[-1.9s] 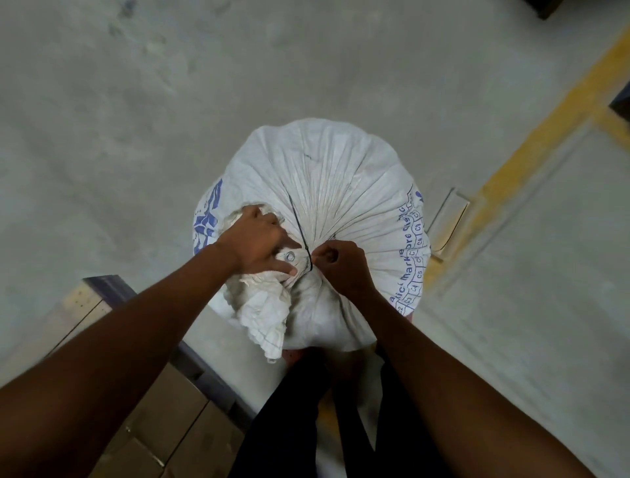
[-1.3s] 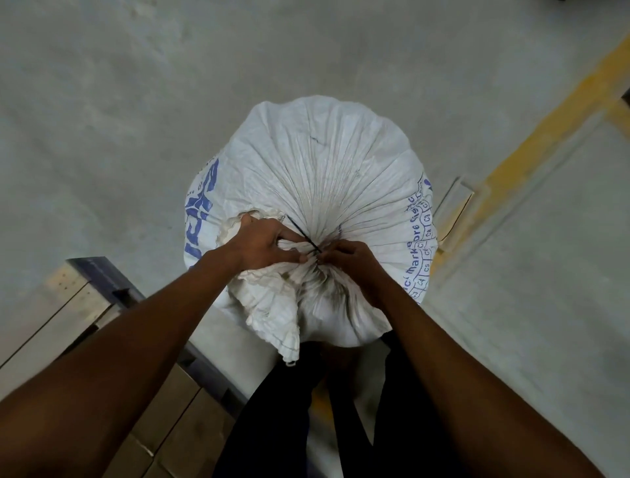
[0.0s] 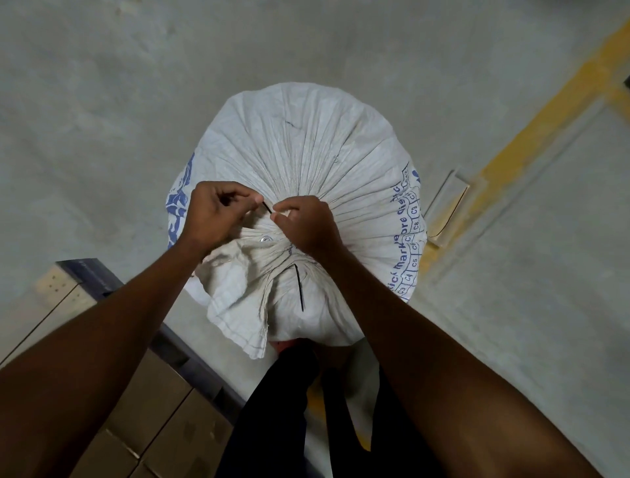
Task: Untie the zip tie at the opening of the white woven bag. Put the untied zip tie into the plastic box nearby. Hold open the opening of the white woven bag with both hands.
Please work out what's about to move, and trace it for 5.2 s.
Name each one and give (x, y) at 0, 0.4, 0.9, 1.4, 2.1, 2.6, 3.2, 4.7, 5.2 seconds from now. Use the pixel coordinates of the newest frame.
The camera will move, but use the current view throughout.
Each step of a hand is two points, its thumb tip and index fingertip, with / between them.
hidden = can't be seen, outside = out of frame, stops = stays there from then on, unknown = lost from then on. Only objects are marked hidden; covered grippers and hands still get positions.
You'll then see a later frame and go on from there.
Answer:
black zip tie: (286, 235) (273, 196) (334, 154) (466, 178) (452, 223) (446, 231) (500, 215) hidden hidden
white woven bag with blue print: (298, 215) (298, 215) (298, 215) (298, 215) (298, 215) (298, 215) (298, 215) (300, 224) (296, 228)
left hand: (261, 200)/(260, 200) (250, 172)/(248, 177) (288, 150)/(283, 155) (414, 156)/(407, 162) (455, 203)/(448, 202) (443, 210)/(442, 203) (462, 174)/(480, 120) (166, 319)/(132, 247) (222, 312)/(170, 244)
right hand: (275, 215)/(274, 211) (271, 198)/(269, 192) (353, 140)/(339, 149) (512, 145)/(494, 139) (460, 211)/(456, 209) (450, 225)/(455, 217) (484, 188)/(512, 134) (272, 307)/(223, 273) (343, 281)/(248, 264)

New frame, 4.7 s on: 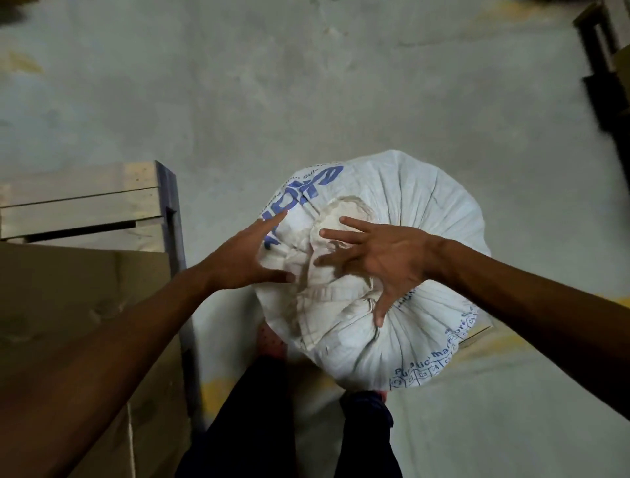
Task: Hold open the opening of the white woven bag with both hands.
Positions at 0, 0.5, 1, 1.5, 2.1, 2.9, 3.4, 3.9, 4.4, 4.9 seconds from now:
white woven bag with blue print: (372, 268) (361, 272) (372, 274) (381, 275) (401, 278) (408, 278) (400, 274) (401, 278) (402, 278) (398, 276)
left hand: (299, 280)/(293, 211) (328, 301)/(318, 227) (346, 311)/(337, 240) (380, 320)/(376, 279) (387, 351)/(370, 311) (416, 307)/(400, 246) (391, 289)/(373, 270) (393, 241)/(368, 252) (384, 248)/(360, 253) (387, 204)/(364, 216)
right hand: (373, 324)/(334, 271) (438, 341)/(370, 281) (424, 356)/(404, 292) (421, 332)/(394, 276) (457, 358)/(469, 318) (435, 287)/(455, 239) (438, 295)/(470, 248) (462, 253)/(472, 265) (452, 249)/(474, 279) (493, 223)/(448, 258)

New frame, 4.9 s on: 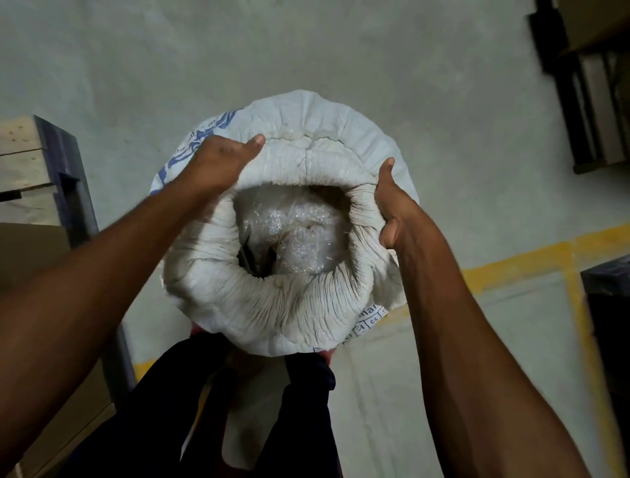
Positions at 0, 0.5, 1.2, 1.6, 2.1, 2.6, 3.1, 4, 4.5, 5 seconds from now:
white woven bag with blue print: (287, 223) (287, 220) (287, 229) (287, 221) (287, 224) (287, 226) (288, 225) (294, 232) (304, 207) (301, 207)
left hand: (261, 133)/(229, 148) (249, 187)/(232, 205) (234, 179)/(206, 207) (236, 213)/(224, 240) (192, 207)/(192, 246) (229, 231)/(182, 224) (277, 285)/(272, 242) (242, 351)/(268, 314) (274, 176)/(255, 121) (273, 158)/(274, 90)
right hand: (391, 153)/(351, 201) (358, 209)/(373, 229) (401, 182)/(362, 216) (362, 245)/(369, 260) (419, 229)/(376, 244) (398, 237)/(403, 254) (317, 292)/(329, 247) (338, 336)/(339, 310) (346, 207)/(379, 148) (357, 170)/(377, 95)

